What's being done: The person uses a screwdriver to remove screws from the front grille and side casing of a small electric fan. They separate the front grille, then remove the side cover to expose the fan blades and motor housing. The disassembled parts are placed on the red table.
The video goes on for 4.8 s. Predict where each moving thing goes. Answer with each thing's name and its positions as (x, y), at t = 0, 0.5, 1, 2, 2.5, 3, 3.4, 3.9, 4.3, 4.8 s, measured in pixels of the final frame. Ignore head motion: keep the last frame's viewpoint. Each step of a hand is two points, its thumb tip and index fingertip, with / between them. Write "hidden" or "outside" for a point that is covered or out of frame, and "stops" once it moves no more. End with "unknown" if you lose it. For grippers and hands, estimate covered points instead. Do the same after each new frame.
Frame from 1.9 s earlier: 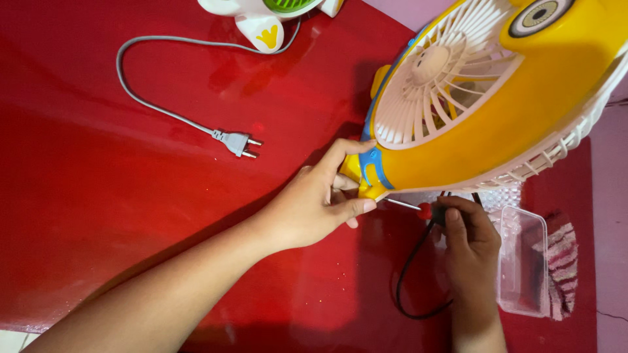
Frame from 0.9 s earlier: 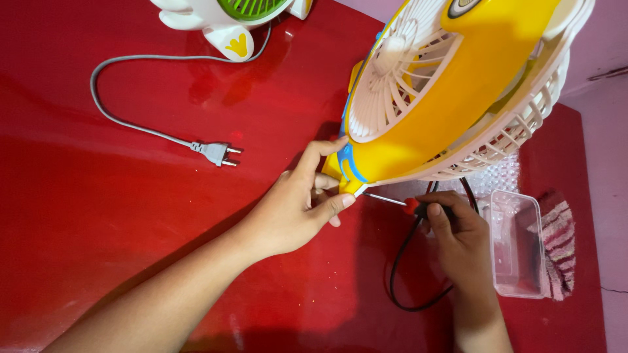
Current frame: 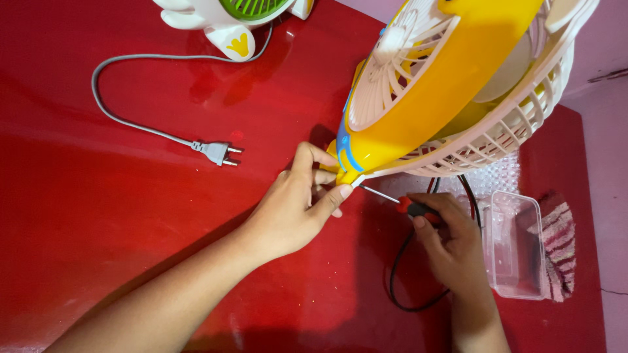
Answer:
yellow front fan grille: (422, 74) (416, 70) (411, 69) (356, 65) (320, 58) (319, 61) (336, 102) (343, 98) stops
white fan casing with blades and motor: (505, 113) (505, 113) (505, 113) (505, 113) (505, 113) (536, 146) (547, 151) (524, 148) (506, 144) (504, 145)
red and black screwdriver: (405, 205) (401, 211) (405, 207) (403, 205) (398, 205) (415, 197) (475, 205) (498, 217) (470, 238) (502, 237)
left hand: (346, 187)/(330, 167) (344, 184)/(335, 171) (345, 183)/(336, 171) (332, 165)/(327, 160) (321, 156)/(315, 153) (311, 156)/(287, 171) (299, 162)/(283, 171) (336, 193)/(323, 196) (392, 205)/(405, 191) (418, 184)/(458, 163)
right hand: (417, 217)/(413, 199) (419, 220)/(409, 209) (442, 218)/(418, 202) (422, 217)/(416, 200) (419, 217)/(415, 200) (411, 202)/(428, 174) (394, 196)/(414, 163) (381, 192)/(392, 163) (352, 204)/(357, 180) (404, 251)/(405, 224)

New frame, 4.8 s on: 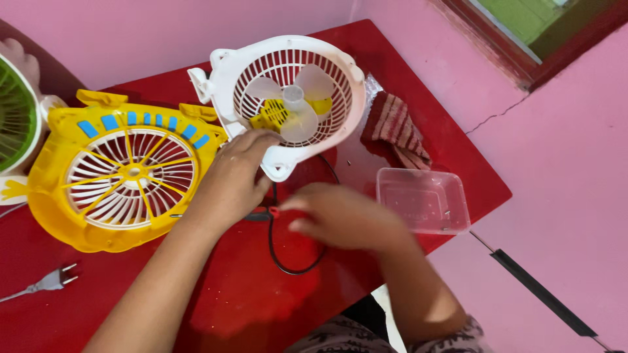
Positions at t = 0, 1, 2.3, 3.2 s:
white fan casing with blades and motor: (291, 103) (291, 103) (287, 99) (282, 88)
clear plastic container: (423, 201) (423, 201) (423, 201) (404, 165)
left hand: (267, 174)/(279, 138) (264, 179)/(282, 150) (273, 178)/(283, 141) (204, 193)/(185, 156)
right hand: (300, 229)/(288, 208) (353, 153)/(351, 142) (359, 199)/(358, 189) (368, 186)/(369, 165)

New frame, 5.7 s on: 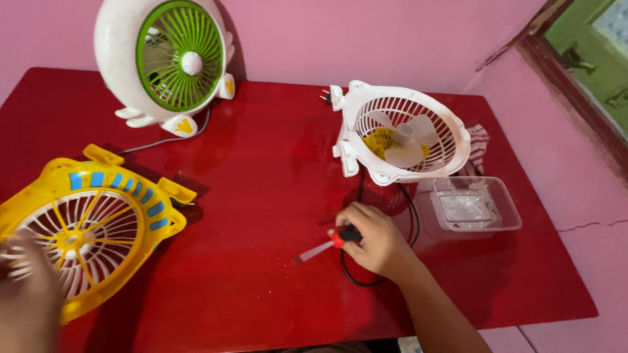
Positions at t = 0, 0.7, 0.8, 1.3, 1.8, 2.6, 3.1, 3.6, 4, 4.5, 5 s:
white fan casing with blades and motor: (402, 135) (401, 133) (399, 132) (353, 124) (319, 100) (323, 119) (322, 132) stops
red and black screwdriver: (338, 239) (406, 199) (406, 199) (366, 184) (274, 195) (322, 213) (323, 226) (316, 223) (316, 221) (316, 220) (325, 215)
left hand: (51, 237)/(19, 221) (373, 182)/(379, 158) (369, 181)/(375, 158) (314, 177)/(313, 159) (296, 184)/(292, 154) (284, 221)/(294, 177) (287, 240)/(299, 197) (290, 238)/(296, 198) stops
right hand: (335, 235)/(343, 222) (403, 179)/(397, 174) (402, 177)/(395, 173) (347, 169)/(348, 163) (301, 182)/(297, 167) (324, 215)/(321, 190) (322, 237)/(317, 227) (312, 243)/(308, 233) (310, 242)/(307, 232) (309, 241)/(305, 231) (337, 243)/(336, 234)

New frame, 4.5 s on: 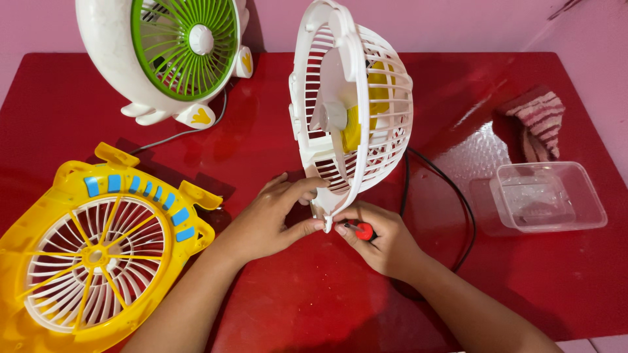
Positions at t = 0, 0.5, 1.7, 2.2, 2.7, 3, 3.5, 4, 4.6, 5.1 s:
white fan casing with blades and motor: (350, 108) (352, 109) (351, 106) (351, 108) (348, 105) (348, 107) (350, 114) (350, 119) stops
red and black screwdriver: (362, 230) (375, 223) (385, 213) (384, 209) (383, 210) (381, 211) (385, 216) (384, 220) (383, 226) (384, 226)
left hand: (323, 227)/(325, 183) (320, 226)/(326, 184) (323, 219)/(325, 180) (324, 219)/(325, 180) (321, 221)/(323, 183) (320, 224)/(324, 186) (318, 236)/(323, 188) (319, 246)/(320, 190) (315, 236)/(321, 191) (315, 231)/(322, 191)
right hand: (341, 229)/(336, 220) (373, 232)/(371, 221) (390, 222)/(370, 204) (386, 217)/(379, 202) (388, 222)/(377, 202) (387, 213)/(385, 208) (391, 228)/(385, 206) (388, 227)/(382, 212) (387, 237)/(382, 217) (394, 234)/(389, 220)

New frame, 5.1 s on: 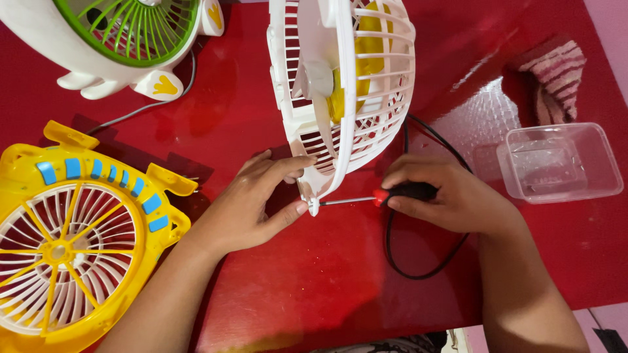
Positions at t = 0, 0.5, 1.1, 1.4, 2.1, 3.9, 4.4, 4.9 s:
white fan casing with blades and motor: (342, 78) (343, 76) (344, 74) (343, 75) (336, 68) (316, 57) (333, 56) (340, 47)
red and black screwdriver: (381, 197) (383, 198) (382, 191) (382, 191) (377, 182) hidden (409, 210) (367, 210)
left hand: (305, 206)/(311, 162) (307, 205)/(312, 161) (309, 203)/(312, 160) (309, 202)/(312, 160) (305, 197)/(309, 154) (299, 189)/(304, 143) (309, 189)/(312, 144) (317, 205)/(319, 139)
right hand: (392, 205)/(386, 191) (394, 195)/(390, 192) (387, 206)/(377, 181) (386, 204)/(375, 186) (385, 193)/(381, 176) unknown

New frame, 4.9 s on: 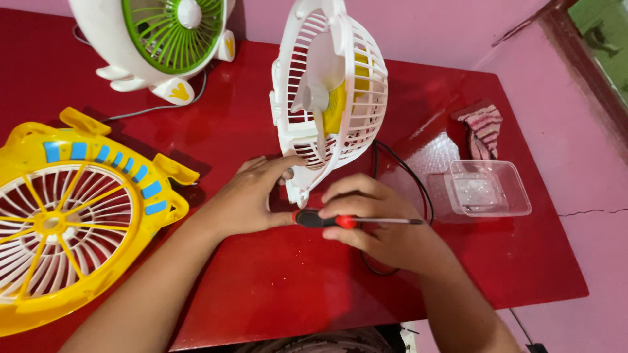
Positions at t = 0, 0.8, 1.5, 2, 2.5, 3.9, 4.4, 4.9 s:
white fan casing with blades and motor: (329, 93) (332, 88) (330, 86) (329, 86) (328, 86) (318, 106) stops
red and black screwdriver: (343, 221) (311, 197) (311, 197) (316, 196) (315, 197) (350, 215) (345, 226) (344, 228)
left hand: (296, 221)/(304, 163) (295, 200)/(305, 153) (294, 201)/(306, 155) (295, 200)/(307, 154) (294, 201)/(307, 153) (289, 214)/(296, 172) (290, 221)/(296, 195) (292, 220)/(290, 199)
right hand: (329, 237)/(328, 217) (303, 210)/(305, 191) (301, 214)/(300, 190) (305, 212)/(307, 192) (300, 214)/(306, 193) (336, 210)/(319, 188) (325, 234)/(315, 199) (321, 243)/(316, 200)

